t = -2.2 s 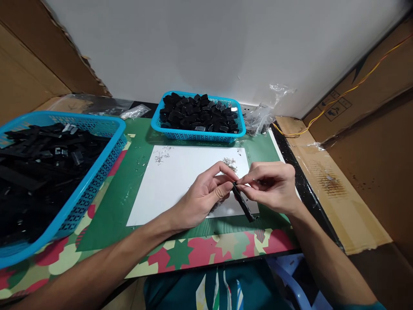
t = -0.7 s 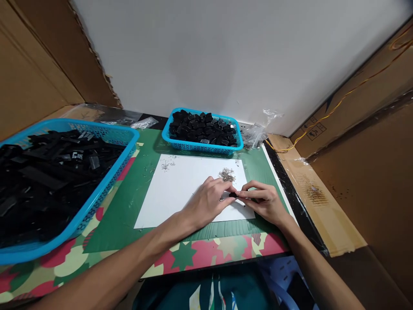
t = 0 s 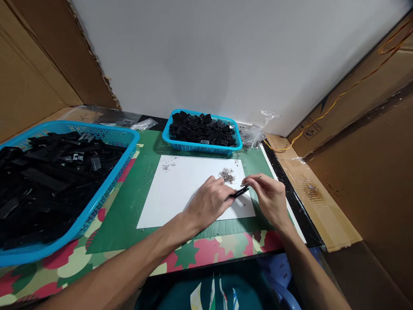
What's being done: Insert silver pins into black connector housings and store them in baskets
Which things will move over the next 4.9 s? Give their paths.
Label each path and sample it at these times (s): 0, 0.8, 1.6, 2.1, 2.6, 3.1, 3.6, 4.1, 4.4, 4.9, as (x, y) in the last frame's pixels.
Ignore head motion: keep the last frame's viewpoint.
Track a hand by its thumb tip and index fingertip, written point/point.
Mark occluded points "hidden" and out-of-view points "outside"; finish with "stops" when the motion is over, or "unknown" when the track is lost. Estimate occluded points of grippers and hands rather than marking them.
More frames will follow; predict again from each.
long black connector housing: (239, 192) (236, 194) (204, 159) (212, 157) (211, 159) (211, 161) (212, 163) (216, 164) (226, 169) (211, 163)
left hand: (233, 196)/(234, 198) (234, 197)/(233, 200) (213, 160)/(208, 158) (214, 162)/(212, 162) (214, 164)/(215, 166) (214, 167)/(216, 169) (214, 168)/(216, 171) (216, 169)/(221, 172) (226, 176)/(229, 179) (211, 170)/(217, 173)
right hand: (250, 180)/(243, 182) (243, 183)/(239, 191) (246, 166)/(243, 175) (218, 190)/(218, 191) (222, 190)/(223, 193) (221, 191)/(220, 192) (224, 188)/(222, 189) (229, 183)/(228, 186) (231, 179)/(230, 180) (231, 187)/(225, 188)

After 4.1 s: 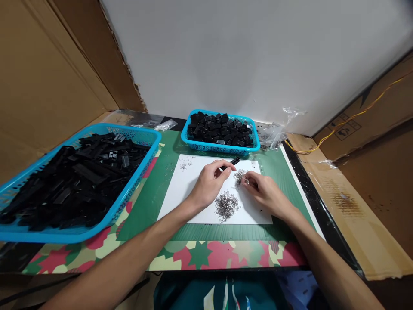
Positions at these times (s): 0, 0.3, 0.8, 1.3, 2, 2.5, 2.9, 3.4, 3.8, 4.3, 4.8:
long black connector housing: (232, 164) (241, 169) (227, 163) (228, 164) (226, 165) (227, 164) (229, 166) (233, 166) stops
left hand: (232, 169)/(236, 172) (242, 177)/(245, 180) (226, 170)/(232, 173) (228, 171)/(234, 174) (229, 177)/(231, 175) (226, 175)/(231, 175) (228, 173)/(234, 176) (232, 173)/(237, 177) stops
right hand: (244, 184)/(243, 187) (247, 180)/(246, 182) (247, 188)/(240, 189) (245, 190)/(237, 191) (244, 192)/(233, 188) (252, 186)/(242, 182) (250, 171)/(250, 173) (254, 169)/(255, 173) (256, 167)/(254, 169) (255, 170)/(252, 171) (252, 173)/(253, 175)

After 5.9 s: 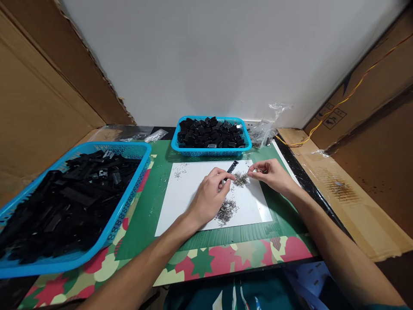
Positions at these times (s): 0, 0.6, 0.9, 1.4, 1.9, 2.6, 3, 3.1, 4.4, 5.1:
long black connector housing: (230, 169) (233, 171) (234, 171) (232, 168) (231, 166) (233, 167) (230, 165) (230, 166) (247, 190) (246, 190)
left hand: (230, 180)/(237, 180) (236, 182)/(237, 183) (235, 181)/(238, 184) (235, 176)/(236, 182) (235, 176)/(236, 180) (235, 174)/(236, 185) (233, 173)/(236, 179) (234, 174)/(237, 179) (246, 195)/(252, 193) (244, 194)/(251, 192)
right hand: (246, 173)/(249, 176) (239, 178)/(241, 182) (238, 179)/(238, 182) (236, 179)/(235, 179) (240, 175)/(239, 179) (238, 181)/(234, 181) (237, 179)/(235, 180) (237, 178)/(235, 180) (252, 191)/(256, 194) (251, 189)/(260, 195)

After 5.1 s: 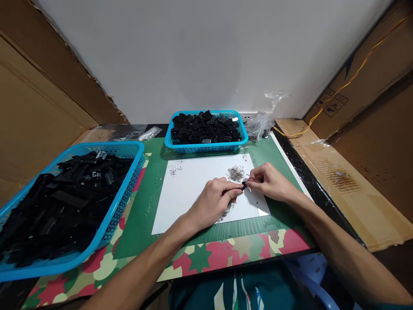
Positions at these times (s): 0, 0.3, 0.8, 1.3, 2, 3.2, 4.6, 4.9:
thin metal needle tool: (248, 180) (257, 176) (257, 164) (255, 169) (256, 163) (249, 183) (252, 171) (252, 169)
right hand: (248, 184)/(256, 190) (256, 179)/(257, 187) (248, 168)/(252, 171) (243, 175)/(251, 177) (249, 165)/(251, 172) (248, 184)/(253, 191) (245, 173)/(250, 178) (245, 174)/(252, 178)

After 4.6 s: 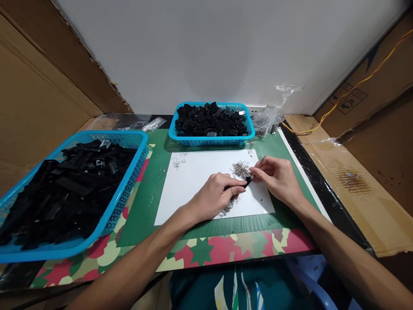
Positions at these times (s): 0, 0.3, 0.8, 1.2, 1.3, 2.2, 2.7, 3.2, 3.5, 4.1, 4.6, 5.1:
long black connector housing: (247, 182) (246, 182) (227, 159) (170, 94) (175, 100) hidden hidden hidden hidden hidden hidden hidden
long black connector housing: hidden hidden hidden hidden hidden hidden hidden hidden hidden hidden (32, 174) (9, 144)
thin metal needle tool: (257, 166) (258, 165) (266, 167) hidden hidden hidden hidden hidden hidden hidden hidden hidden
left hand: (241, 187)/(251, 184) (242, 186)/(249, 188) (231, 164)/(234, 154) (184, 126)/(171, 86) (185, 130)/(175, 92) (193, 93)/(188, 96) (169, 115)/(164, 109) (81, 197)/(88, 183) (90, 172)/(77, 175) (80, 172)/(72, 176) (77, 179)/(64, 184) (20, 136)/(15, 141)
right hand: (251, 169)/(255, 174) (250, 169)/(257, 174) (266, 156)/(266, 160) (252, 181)/(250, 183) (252, 181)/(249, 183) (259, 172)/(260, 177) (261, 176)/(261, 178) (265, 175)/(263, 174) (267, 163)/(259, 156) (234, 188)/(233, 190) (233, 188)/(232, 191) (238, 185)/(236, 189)

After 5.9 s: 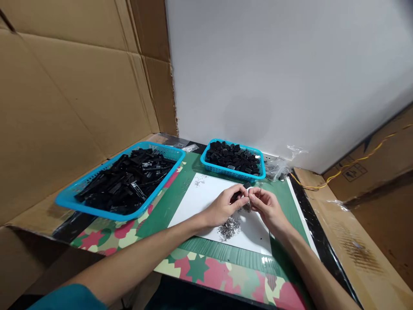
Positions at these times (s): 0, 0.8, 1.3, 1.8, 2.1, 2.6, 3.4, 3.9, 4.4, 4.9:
long black connector housing: (237, 196) (242, 191) (242, 194) (243, 194) (244, 195) (242, 194) (244, 198) (248, 198) (255, 215) (253, 216)
left hand: (252, 197)/(248, 200) (248, 195)/(249, 200) (250, 198)/(248, 205) (248, 199)/(252, 204) (250, 199)/(253, 207) (249, 199)/(251, 206) (249, 202)/(252, 197) (245, 202)/(251, 193) (250, 223)/(253, 219) (253, 228)/(253, 221)
right hand: (250, 194)/(249, 198) (253, 197)/(253, 202) (251, 203)/(249, 201) (252, 205)/(244, 199) (252, 201)/(247, 198) (250, 202)/(250, 203) (256, 194)/(254, 197) (262, 192)/(260, 194) (267, 206)/(270, 211) (261, 209)/(265, 214)

